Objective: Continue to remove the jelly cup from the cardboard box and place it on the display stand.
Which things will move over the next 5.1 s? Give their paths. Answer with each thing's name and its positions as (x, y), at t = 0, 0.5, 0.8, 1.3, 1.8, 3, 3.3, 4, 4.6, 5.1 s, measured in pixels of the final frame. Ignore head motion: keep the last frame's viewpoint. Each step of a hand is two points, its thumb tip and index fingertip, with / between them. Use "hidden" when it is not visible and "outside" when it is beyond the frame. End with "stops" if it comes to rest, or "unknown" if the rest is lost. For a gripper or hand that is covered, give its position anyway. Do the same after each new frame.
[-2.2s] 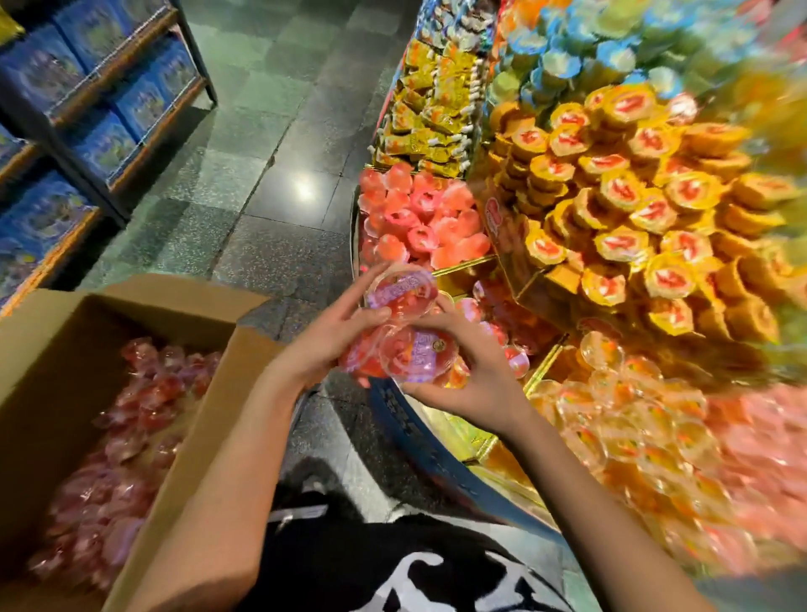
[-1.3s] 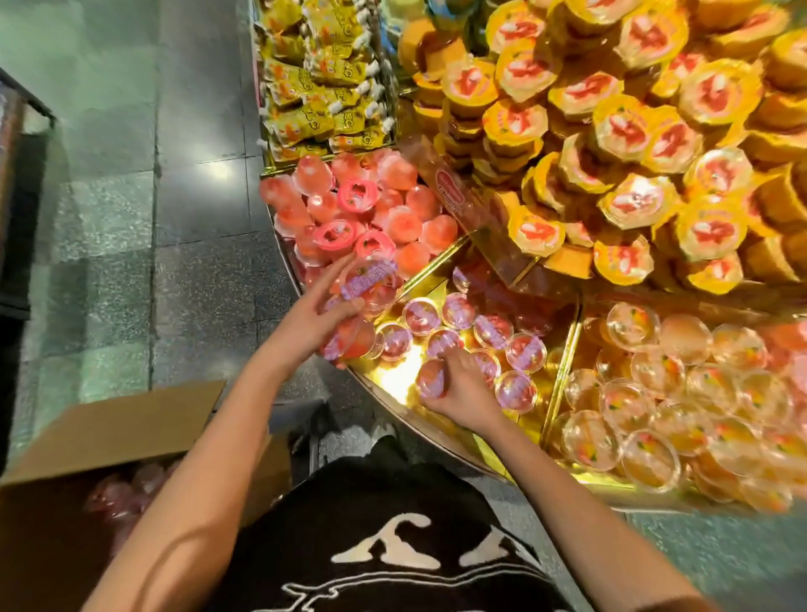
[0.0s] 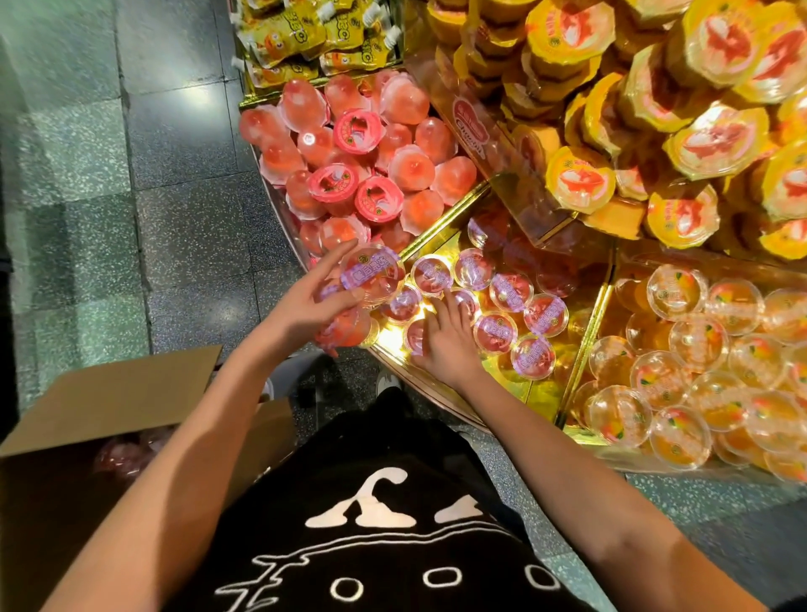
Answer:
red jelly cup with purple label: (372, 271) (385, 273) (440, 316) (494, 359) (483, 360) (471, 363) (471, 363) (507, 386) stops
red jelly cup with purple label: (344, 322) (355, 323) (396, 344) (442, 367) (410, 337) (439, 334) (447, 342) (461, 355) (468, 360) (476, 383)
left hand: (371, 292)/(362, 236) (383, 295)/(375, 237) (436, 334)/(446, 277) (479, 378)/(493, 335) (434, 368)/(422, 325) (455, 366)/(452, 314) (509, 403)/(513, 361) (475, 411)/(497, 371) (474, 379)/(487, 332) (447, 389)/(433, 339)
right hand: (410, 353)/(430, 318) (424, 345)/(459, 299) (452, 352)/(484, 288) (472, 387)/(495, 319) (465, 375)/(496, 333) (500, 381)/(522, 351) (523, 415)/(548, 377) (522, 436)/(545, 406) (513, 425)/(534, 398) (482, 409)/(499, 369)

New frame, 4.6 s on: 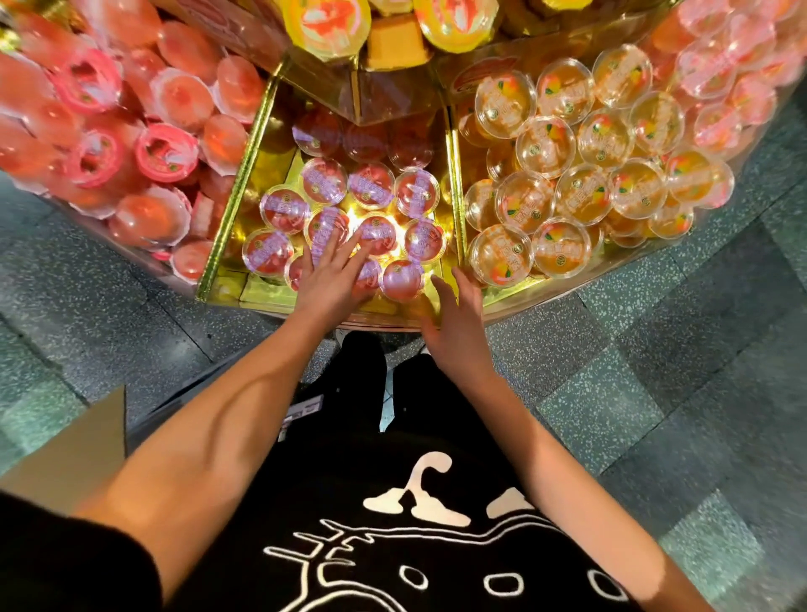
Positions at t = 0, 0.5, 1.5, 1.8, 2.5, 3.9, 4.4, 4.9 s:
red jelly cup with purple label: hidden hidden hidden hidden (183, 470) (173, 547) outside outside
red jelly cup with purple label: hidden hidden hidden hidden hidden (161, 556) outside outside
red jelly cup with purple label: hidden hidden hidden hidden (227, 468) (199, 554) outside outside
left hand: (377, 289)/(368, 238) (334, 314)/(294, 273) outside (203, 586)/(180, 589) (202, 483)/(209, 472) (154, 569)/(157, 556) outside outside
right hand: (424, 313)/(433, 278) (379, 315)/(378, 269) outside/(153, 588) (178, 550)/(140, 519) (188, 482)/(150, 468) (173, 558)/(156, 563) outside outside

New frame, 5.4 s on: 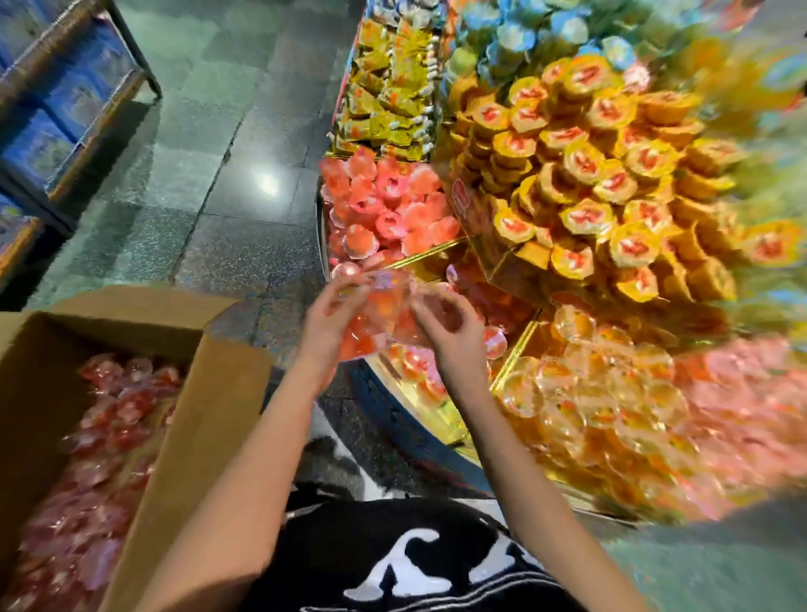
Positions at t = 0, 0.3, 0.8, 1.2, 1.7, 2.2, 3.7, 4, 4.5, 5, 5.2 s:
red jelly cup with purple label: (421, 317) (475, 321) (502, 308) (469, 357) (457, 397) (448, 402) (453, 404) (453, 404) (453, 404) (445, 400) (447, 392)
red jelly cup with purple label: (385, 294) (440, 295) (459, 251) (452, 242) (444, 274) (438, 296) (397, 268) (374, 251) (378, 260) (411, 277) (411, 278)
red jelly cup with purple label: (359, 338) (411, 334) (429, 277) (423, 263) (413, 291) (408, 309) (369, 281) (349, 267) (353, 274) (382, 290) (383, 291)
left hand: (377, 293)/(375, 287) (427, 291)/(425, 287) (450, 241)/(451, 238) (447, 234)/(445, 234) (435, 270)/(438, 266) (429, 292)/(435, 287) (390, 262)/(390, 259) (362, 247)/(365, 244) (369, 254)/(369, 254) (404, 271)/(402, 272) (403, 272)/(404, 271)
right hand: (415, 305)/(421, 293) (453, 331)/(473, 296) (481, 314)/(511, 308) (450, 359)/(481, 343) (442, 393)/(468, 387) (428, 397)/(459, 391) (416, 345)/(432, 331) (371, 327)/(383, 305) (377, 313)/(390, 306) (432, 387)/(466, 381) (432, 376)/(456, 368)

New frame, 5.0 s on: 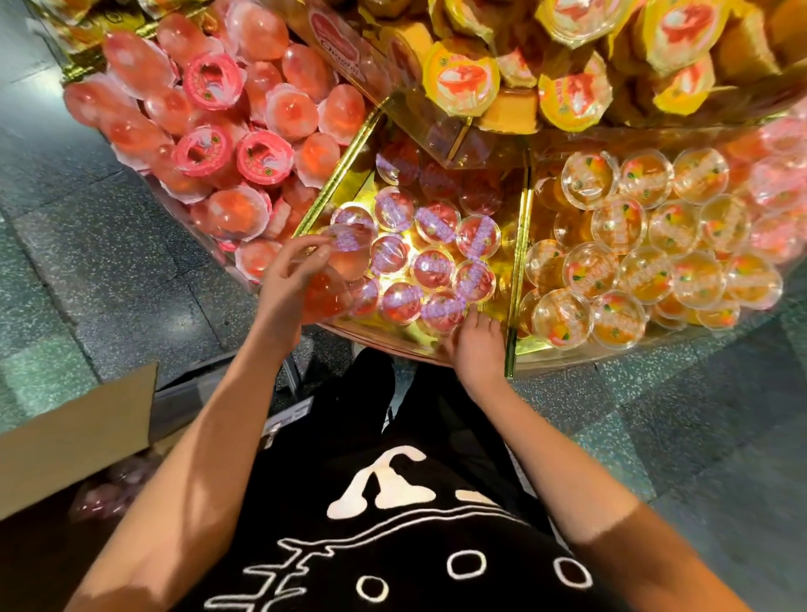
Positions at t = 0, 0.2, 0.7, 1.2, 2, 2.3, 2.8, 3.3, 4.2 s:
red jelly cup with purple label: (348, 249) (349, 254) (362, 255) (308, 247) (320, 258) (335, 253) (340, 261) (349, 263) (348, 268)
red jelly cup with purple label: (323, 295) (325, 300) (337, 298) (291, 296) (301, 305) (314, 299) (319, 307) (327, 309) (327, 314)
left hand: (334, 253)/(330, 243) (334, 256)/(332, 246) (345, 254)/(342, 243) (292, 252)/(292, 241) (306, 255)/(303, 250) (321, 257)/(320, 250) (328, 257)/(323, 249) (332, 266)/(331, 257) (333, 270)/(333, 262)
right hand: (441, 334)/(472, 302) (435, 324)/(454, 294) (462, 341)/(475, 302) (412, 328)/(419, 295) (400, 312)/(413, 271) (474, 344)/(474, 317) (469, 346)/(474, 303) (456, 348)/(471, 317) (422, 323)/(432, 289)

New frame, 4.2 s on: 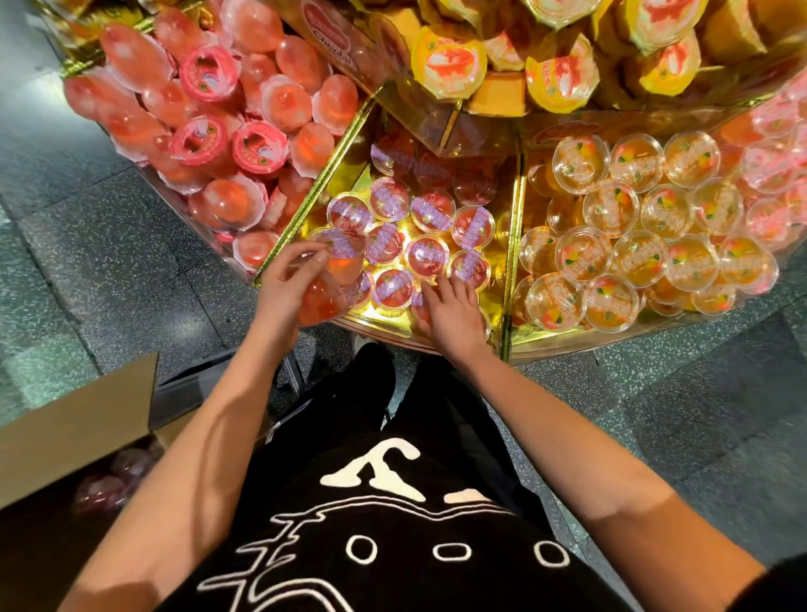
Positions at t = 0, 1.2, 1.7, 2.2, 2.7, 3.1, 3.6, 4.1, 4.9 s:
red jelly cup with purple label: (340, 252) (440, 210) (478, 176) (481, 176) (489, 166) stops
red jelly cup with purple label: (320, 299) (375, 244) (379, 207) (366, 195) (371, 200) (400, 198) (418, 163) (421, 155) (424, 165)
left hand: (327, 256)/(325, 248) (389, 210)/(378, 187) (381, 188)/(360, 184) (354, 188)/(331, 181) (371, 215)/(364, 172) (421, 219)/(394, 179) (439, 187)/(405, 165) (432, 189)/(404, 168) (444, 176)/(393, 154)
right hand: (417, 312)/(427, 279) (431, 222)/(451, 205) (458, 181)/(484, 173) (464, 180)/(501, 170) (472, 182)/(515, 175) (475, 213)/(518, 192) (477, 218)/(511, 193) (472, 229)/(506, 201) (482, 223)/(515, 201)

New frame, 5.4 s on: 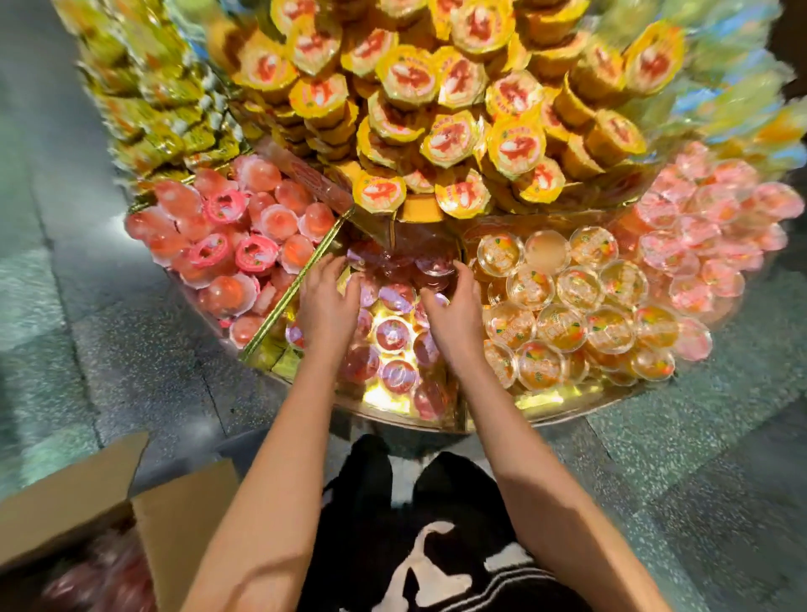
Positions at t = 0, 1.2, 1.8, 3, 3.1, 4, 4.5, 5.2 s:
bunch of red jelly cups: hidden hidden outside outside outside outside outside (130, 511)
left hand: (352, 276)/(334, 259) outside outside outside outside outside outside (64, 543)/(23, 535)
right hand: (426, 288)/(454, 262) outside outside outside/(172, 589) outside/(168, 607) outside outside (146, 525)/(164, 456)

